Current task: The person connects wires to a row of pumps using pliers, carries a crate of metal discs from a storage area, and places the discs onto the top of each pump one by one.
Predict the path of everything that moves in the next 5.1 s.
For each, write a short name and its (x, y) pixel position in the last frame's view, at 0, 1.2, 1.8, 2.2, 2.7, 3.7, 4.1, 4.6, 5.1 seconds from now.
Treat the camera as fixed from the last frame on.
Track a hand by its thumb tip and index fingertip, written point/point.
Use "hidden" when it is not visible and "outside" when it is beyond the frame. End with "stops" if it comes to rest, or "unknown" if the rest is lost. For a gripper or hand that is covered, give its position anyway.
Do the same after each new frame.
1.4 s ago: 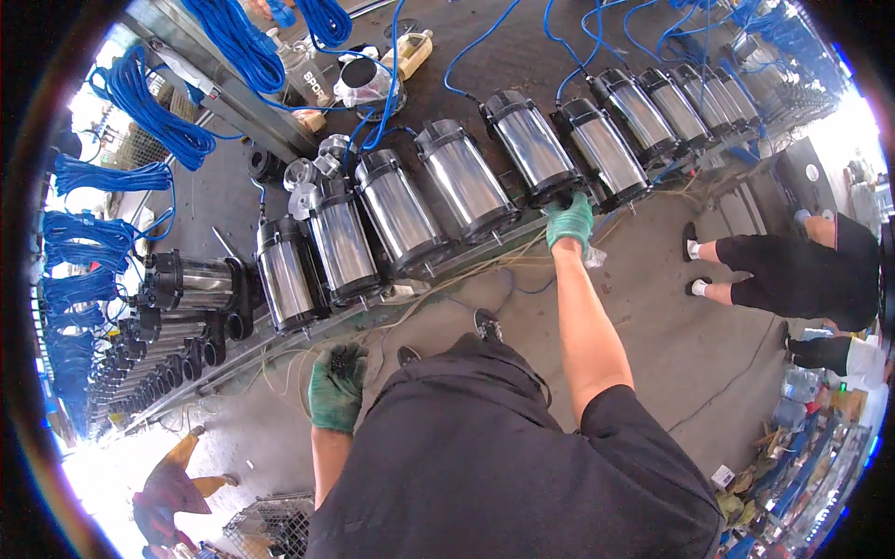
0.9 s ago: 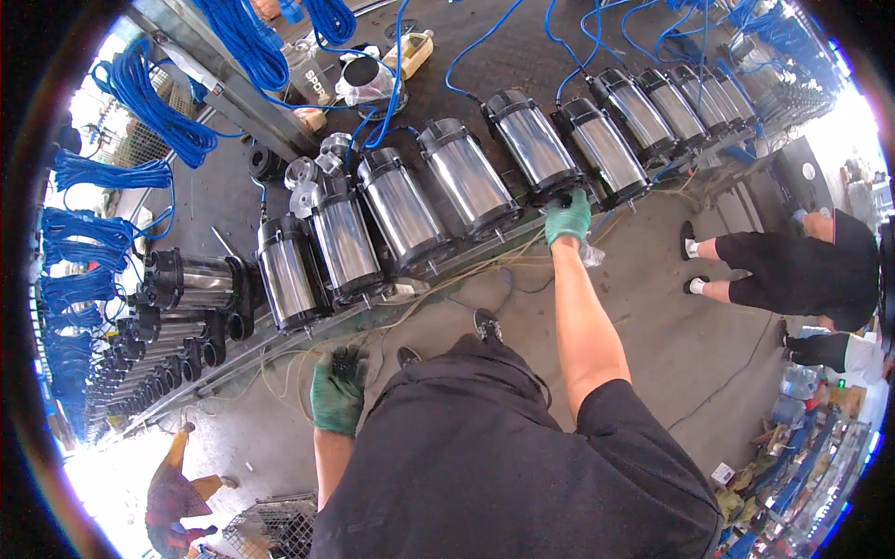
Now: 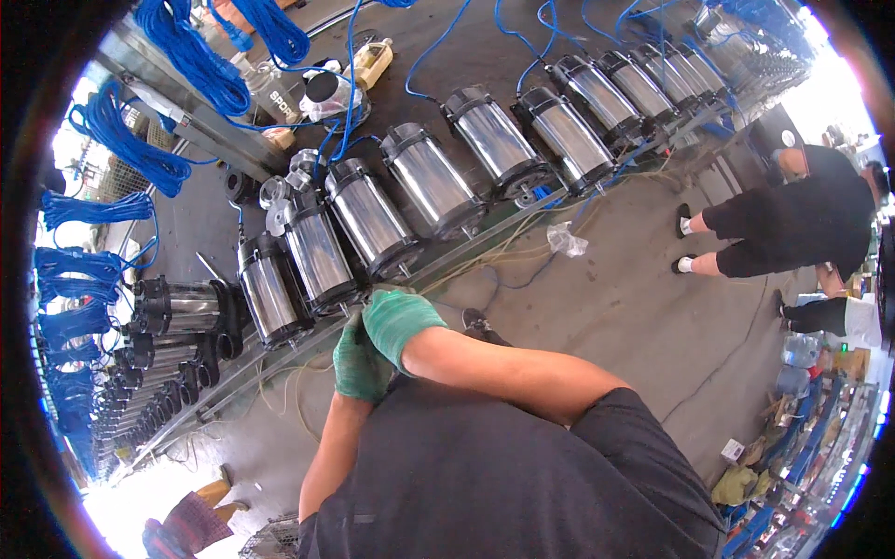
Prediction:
left hand: (358, 312)/(381, 299) (417, 285)/(429, 284) (371, 302)/(388, 300) (358, 317)/(374, 313) (356, 321)/(370, 316) (361, 338)/(376, 331) (354, 374)/(365, 365) (387, 490)/(394, 487) (500, 545)/(498, 541)
right hand: (378, 324)/(378, 319) (433, 287)/(435, 279) (605, 194)/(610, 187) (597, 191)/(602, 185) (596, 188)/(602, 182) (592, 203)/(605, 191) (557, 231)/(567, 229) (424, 346)/(431, 326) (450, 332)/(453, 323)

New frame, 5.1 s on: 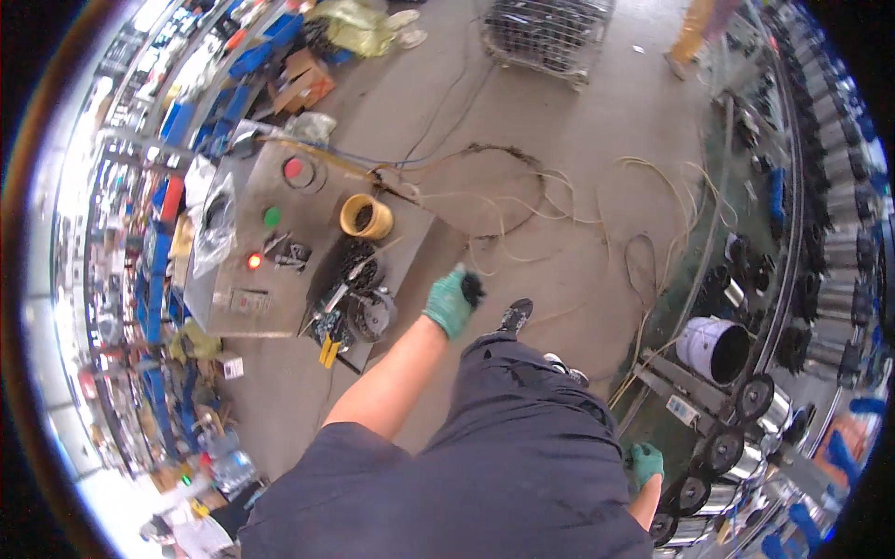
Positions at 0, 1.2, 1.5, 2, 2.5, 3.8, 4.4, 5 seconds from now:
left hand: (458, 265)/(468, 273) (610, 371)/(612, 362) (617, 391)/(619, 384) (624, 389)/(618, 390) (635, 397)/(634, 388) (411, 363)/(412, 368) (472, 291)/(476, 297) (481, 239)/(478, 240)
right hand: (635, 445)/(632, 447) (591, 362)/(591, 355) (595, 378)/(594, 370) (597, 371)/(600, 365) (596, 372)/(598, 362) (624, 438)/(629, 436) (691, 320)/(688, 322) (623, 135)/(626, 141)

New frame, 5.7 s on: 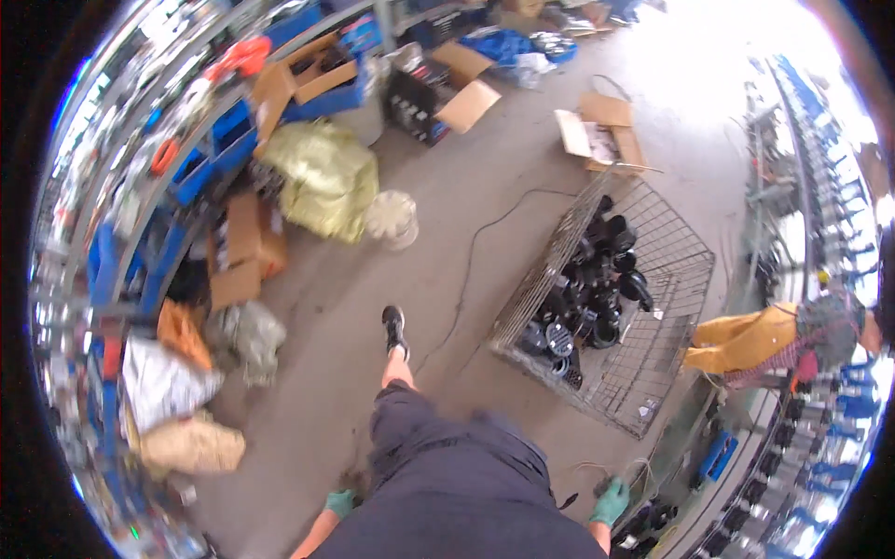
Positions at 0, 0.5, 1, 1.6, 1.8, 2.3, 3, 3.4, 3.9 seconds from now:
left hand: (357, 499)/(355, 494) (328, 157)/(332, 158) (374, 178)/(375, 184) (480, 37)/(481, 39) (490, 22)/(491, 24) (529, 32)/(520, 31) (535, 41)/(528, 39) (524, 50)/(525, 55) (534, 40)/(537, 45)
right hand: (619, 477)/(611, 477) (649, 405)/(637, 409) (598, 88)/(600, 87) (610, 21)/(610, 23) (602, 12)/(601, 12) (561, 26)/(557, 26) (554, 41)/(553, 42) (559, 42)/(560, 48) (567, 18)/(565, 22)

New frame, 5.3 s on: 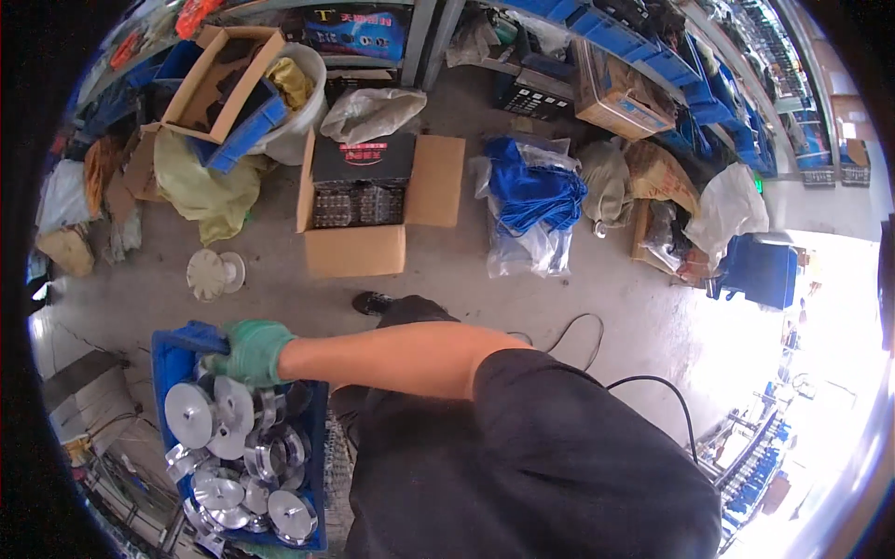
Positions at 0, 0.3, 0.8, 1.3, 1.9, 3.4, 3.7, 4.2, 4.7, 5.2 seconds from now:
blue plastic crate of metal discs: (240, 440) (224, 417) (363, 312) (545, 241) (533, 252) (519, 266) (533, 257) (567, 257) (640, 310) (298, 536)
left hand: (229, 483)/(228, 473) (179, 480)/(180, 465) (233, 328)/(244, 315) (486, 221)/(475, 221) (501, 244)/(487, 238) (482, 248)/(469, 247) (499, 238)/(488, 238) (509, 264)/(492, 264) (541, 449)/(518, 424) outside
right hand: (209, 365)/(230, 344) (226, 354)/(257, 329) (465, 292)/(473, 283) (613, 252)/(610, 249) (587, 257)/(578, 261) (583, 289)/(581, 283) (591, 268)/(577, 271) (633, 238)/(617, 231) (721, 166)/(680, 167) (155, 300)/(186, 358)

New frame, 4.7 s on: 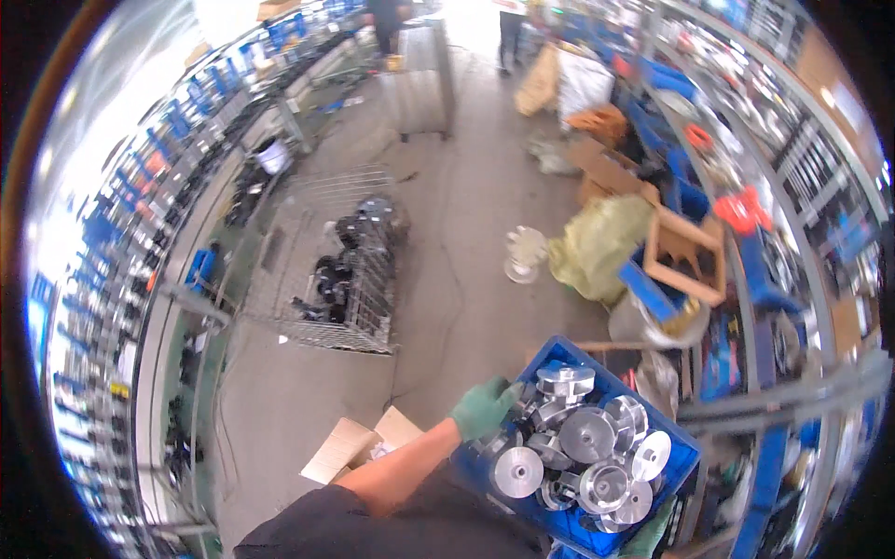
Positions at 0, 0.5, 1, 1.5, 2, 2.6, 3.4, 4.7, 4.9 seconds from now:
blue plastic crate of metal discs: (576, 450) (483, 269) (468, 150) (483, 86) (496, 53) (498, 42) (483, 58) (489, 74) (489, 74)
left hand: (519, 387)/(507, 392) (392, 248)/(396, 245) (390, 141)/(399, 150) (432, 76)/(439, 85) (457, 43)/(460, 51) (468, 35)/(471, 42) (466, 48)/(464, 54) (487, 78)/(488, 74) (488, 78)/(488, 76)
right hand: (665, 493)/(651, 479) (600, 250)/(568, 247) (540, 121)/(528, 129) (537, 68)/(529, 76) (539, 42)/(533, 48) (528, 31)/(526, 37) (506, 54)/(507, 62) (492, 78)/(495, 79) (493, 76)/(498, 77)

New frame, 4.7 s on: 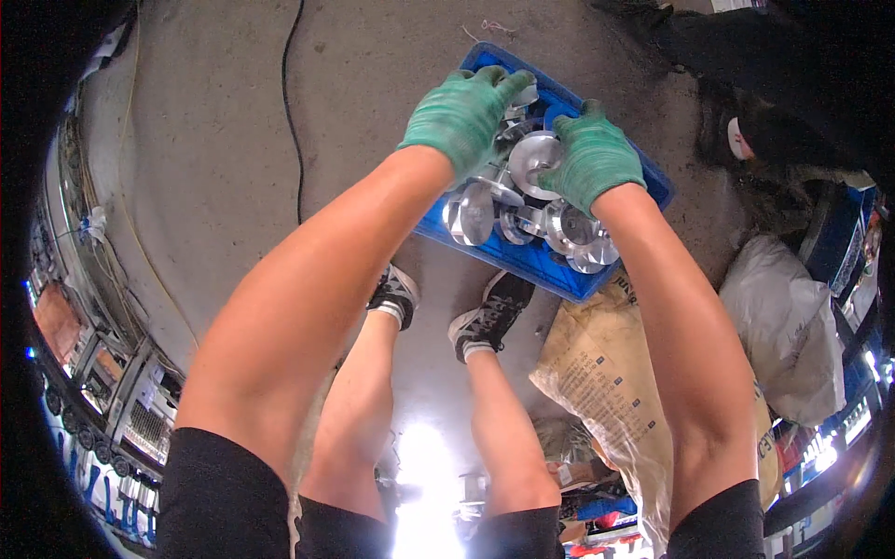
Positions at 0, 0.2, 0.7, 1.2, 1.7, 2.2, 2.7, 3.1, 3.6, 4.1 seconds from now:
large stack of metal impeller discs: (540, 164) (556, 162) (591, 271) (589, 372) hidden hidden hidden hidden hidden hidden
small stack of metal impeller discs: (517, 95) (521, 97) (558, 198) (525, 361) hidden hidden hidden hidden (93, 477) (94, 472)
left hand: (506, 139)/(526, 77) (517, 130)/(522, 75) (555, 188)/(532, 151) (519, 396)/(472, 246) unknown
right hand: (542, 177)/(565, 126) (551, 173)/(587, 141) (607, 243)/(588, 239) (611, 308)/(592, 299) unknown

